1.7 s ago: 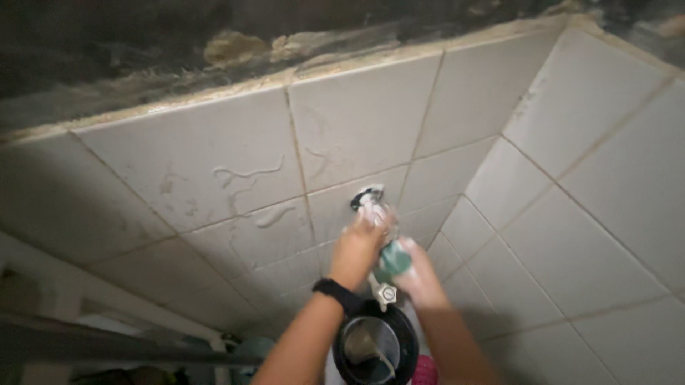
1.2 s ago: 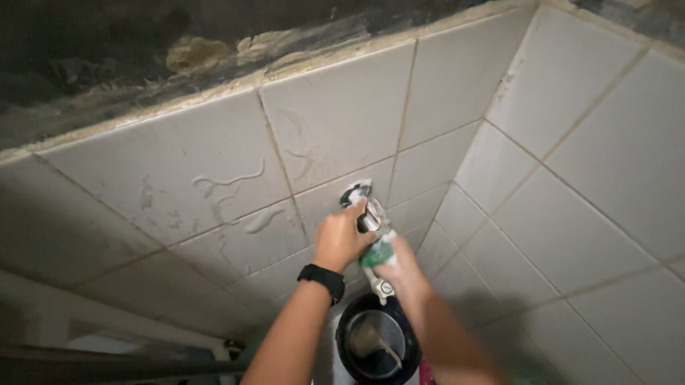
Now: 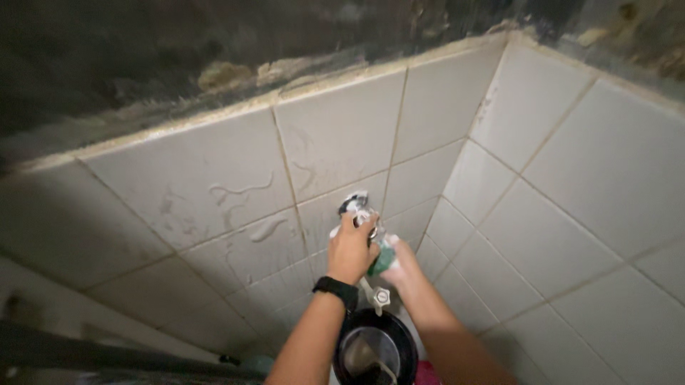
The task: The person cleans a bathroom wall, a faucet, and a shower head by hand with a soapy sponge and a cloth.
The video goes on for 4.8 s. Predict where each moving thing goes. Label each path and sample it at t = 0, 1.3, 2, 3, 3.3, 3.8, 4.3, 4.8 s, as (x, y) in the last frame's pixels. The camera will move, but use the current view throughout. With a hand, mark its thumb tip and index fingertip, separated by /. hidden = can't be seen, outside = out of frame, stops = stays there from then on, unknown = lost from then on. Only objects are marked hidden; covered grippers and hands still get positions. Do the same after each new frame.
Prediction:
green sponge: (383, 258) (383, 248) (367, 204) (373, 211) (370, 210) (365, 211) (364, 209) (369, 215)
left hand: (371, 247)/(376, 218) (358, 240)/(374, 217) (375, 248)/(344, 201) (377, 243)/(337, 208) (377, 245)/(352, 216) stops
right hand: (387, 237)/(377, 236) (384, 264)/(385, 254) (381, 219)/(374, 206) (384, 240)/(376, 224) (379, 234)/(374, 222) (377, 233)/(370, 224) (370, 234)/(366, 226) (377, 239)/(371, 225)

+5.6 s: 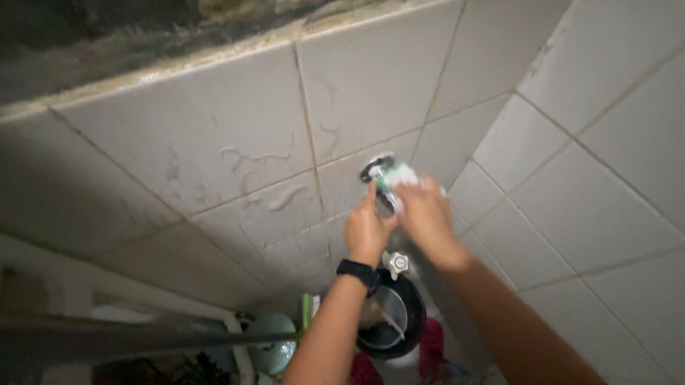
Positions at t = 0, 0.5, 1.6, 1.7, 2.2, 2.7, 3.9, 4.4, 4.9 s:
green sponge: (398, 179) (392, 171) (415, 199) (412, 197) (406, 187) (412, 229) (419, 218) (422, 207) (502, 118)
left hand: (401, 216)/(374, 181) (405, 214)/(374, 182) (406, 217)/(378, 184) (406, 217)/(378, 182) (403, 216)/(376, 183) (407, 220)/(378, 185) (412, 215)/(404, 182) (411, 214)/(403, 179) (402, 217)/(404, 190)
right hand: (403, 211)/(399, 197) (401, 193)/(398, 180) (414, 206)/(409, 198) (413, 207)/(409, 198) (409, 202)/(405, 192) (421, 203)/(404, 201) (422, 197)/(408, 190) (433, 203)/(423, 197) (508, 113)/(490, 126)

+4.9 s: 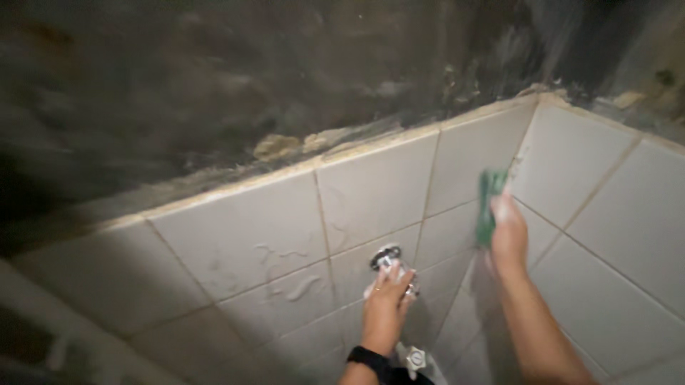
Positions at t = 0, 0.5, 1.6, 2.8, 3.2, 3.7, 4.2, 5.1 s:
green sponge: (491, 206) (284, 225) (357, 228) (379, 129) (394, 151) (381, 170) (390, 158) (464, 144)
right hand: (496, 202)/(482, 213) (308, 235)/(305, 222) (376, 248)/(362, 241) (396, 116)/(417, 92) (390, 184)/(400, 161) (386, 197)/(395, 173) (393, 189)/(401, 165) (458, 160)/(474, 142)

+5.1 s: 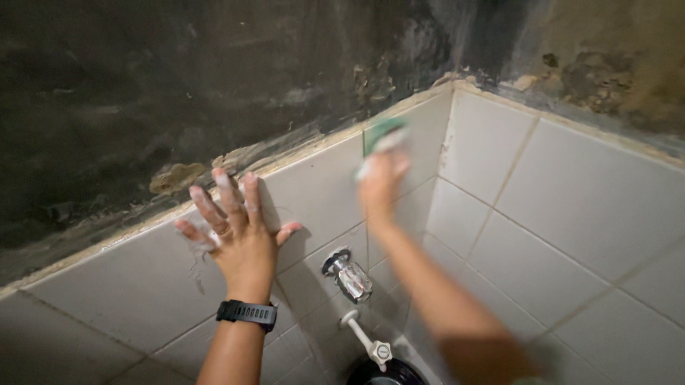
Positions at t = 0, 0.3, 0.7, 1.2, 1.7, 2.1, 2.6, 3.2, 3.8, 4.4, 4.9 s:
green sponge: (384, 139) (421, 132) (394, 167) (369, 194) (350, 166) (408, 136) (332, 160) (185, 225) (131, 287) (304, 382) outside
left hand: (300, 233)/(246, 178) (300, 232)/(245, 179) (304, 232)/(248, 180) (301, 229)/(247, 181) (306, 232)/(252, 182) (298, 232)/(243, 182) (262, 303)/(201, 283) (256, 357)/(190, 355) outside outside outside
right hand: (382, 155)/(393, 135) (413, 150)/(424, 136) (390, 177)/(405, 160) (363, 207)/(374, 185) (347, 197)/(351, 176) (394, 151)/(404, 129) (332, 204)/(320, 183) (224, 255)/(195, 254) (170, 302)/(139, 303) (329, 382)/(301, 376) outside

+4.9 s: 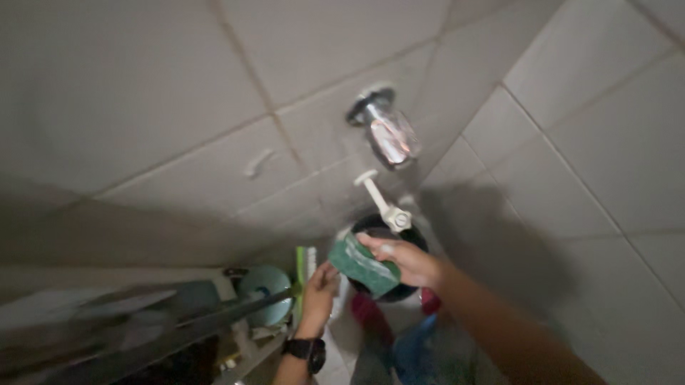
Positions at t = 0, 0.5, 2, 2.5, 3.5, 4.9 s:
green sponge: (364, 264) (428, 275) hidden (375, 268) (432, 245) (563, 151)
left hand: (336, 281)/(332, 263) (375, 297)/(375, 284) (345, 273)/(353, 271) (363, 280)/(358, 269) (426, 255)/(443, 217) (548, 155)/(530, 140)
right hand: (377, 257)/(356, 243) (424, 278)/(424, 259) (348, 271)/(349, 267) (374, 268)/(377, 256) (431, 269)/(425, 258) (589, 134)/(546, 141)

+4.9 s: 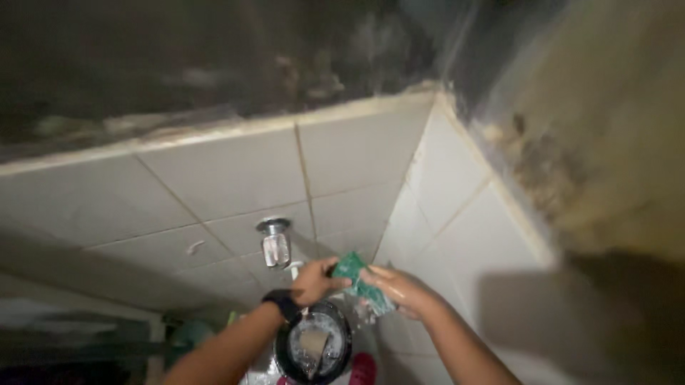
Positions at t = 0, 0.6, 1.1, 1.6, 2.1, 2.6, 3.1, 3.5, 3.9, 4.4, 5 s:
green sponge: (361, 281) (361, 287) (318, 292) (277, 256) (304, 90) hidden hidden hidden hidden hidden hidden
left hand: (350, 282)/(350, 269) (361, 334)/(358, 245) (303, 295)/(299, 284) (272, 278)/(271, 233) (147, 110)/outside unknown
right hand: (364, 275)/(355, 272) (368, 251)/(340, 267) (319, 323)/(316, 304) (288, 280)/(279, 240) (331, 72)/(318, 101) unknown

